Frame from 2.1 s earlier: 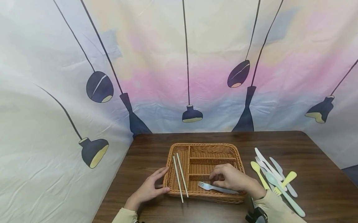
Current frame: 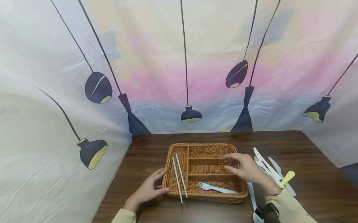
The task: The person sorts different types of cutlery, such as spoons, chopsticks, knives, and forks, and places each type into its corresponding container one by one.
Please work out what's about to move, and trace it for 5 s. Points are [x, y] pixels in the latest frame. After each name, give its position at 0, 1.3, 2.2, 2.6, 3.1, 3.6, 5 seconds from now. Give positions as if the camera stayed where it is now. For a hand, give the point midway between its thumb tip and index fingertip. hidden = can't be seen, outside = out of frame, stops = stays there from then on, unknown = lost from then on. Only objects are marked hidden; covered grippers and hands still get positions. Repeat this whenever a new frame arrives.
pale pink plastic fork: [265, 170] [265, 170] [265, 170] [265, 170] [265, 170] [257, 161] [257, 163]
right hand: [219, 164] [240, 158] [250, 159] [254, 160] [257, 164] [258, 163] [260, 169]

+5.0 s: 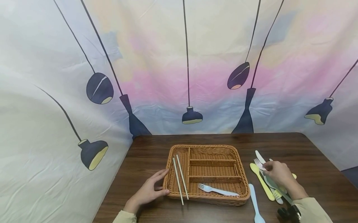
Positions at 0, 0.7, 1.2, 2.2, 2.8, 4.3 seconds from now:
pale pink plastic fork: [261, 166] [262, 167] [264, 165] [265, 164] [263, 164] [235, 161]
right hand: [261, 170] [261, 171] [261, 168] [258, 163] [251, 159] [225, 157]

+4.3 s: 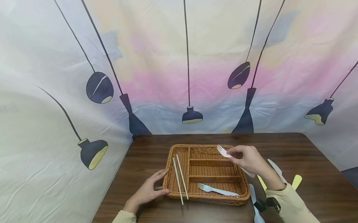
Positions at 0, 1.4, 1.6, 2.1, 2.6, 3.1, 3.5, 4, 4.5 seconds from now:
pale pink plastic fork: [235, 161] [220, 170] [220, 172] [217, 176] [215, 182] [218, 186] stops
right hand: [225, 157] [214, 171] [213, 172] [210, 177] [208, 180] [208, 179] [209, 177] [213, 172] [223, 164]

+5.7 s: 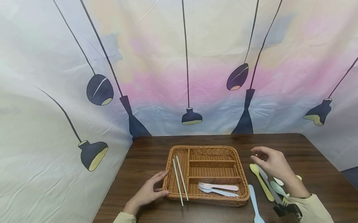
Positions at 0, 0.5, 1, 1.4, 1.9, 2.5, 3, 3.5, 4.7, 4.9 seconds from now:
yellow plastic fork: [286, 199] [286, 199] [286, 199] [286, 199] [286, 199] [286, 199] [291, 190] [293, 192] [283, 176] [282, 174]
mint green plastic spoon: [279, 189] [279, 189] [279, 189] [279, 189] [279, 189] [279, 189] [279, 189] [292, 199] [296, 197] [300, 197]
right hand: [248, 155] [256, 156] [263, 160] [268, 162] [279, 167] [288, 172] [288, 177] [290, 183] [278, 174] [276, 173]

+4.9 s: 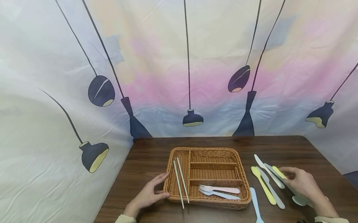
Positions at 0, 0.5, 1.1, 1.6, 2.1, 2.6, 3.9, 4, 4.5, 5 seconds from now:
yellow plastic fork: [285, 177] [282, 174] [278, 171] [275, 168] [271, 164] [269, 161] [243, 159] [239, 159] [226, 165] [220, 172]
mint green plastic spoon: [303, 201] [302, 197] hidden hidden hidden hidden [293, 186] stops
right hand: [278, 175] [276, 173] [271, 169] [268, 166] [263, 163] [260, 160] [231, 154] [228, 155] [215, 163] [207, 170]

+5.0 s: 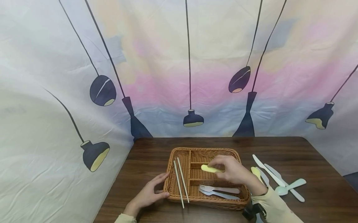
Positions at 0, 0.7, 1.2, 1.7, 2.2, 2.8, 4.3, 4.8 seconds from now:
yellow plastic fork: [220, 172] [217, 194] stops
right hand: [207, 170] [203, 175] [204, 172] [210, 167] [219, 162] [230, 156] [259, 156] [262, 160]

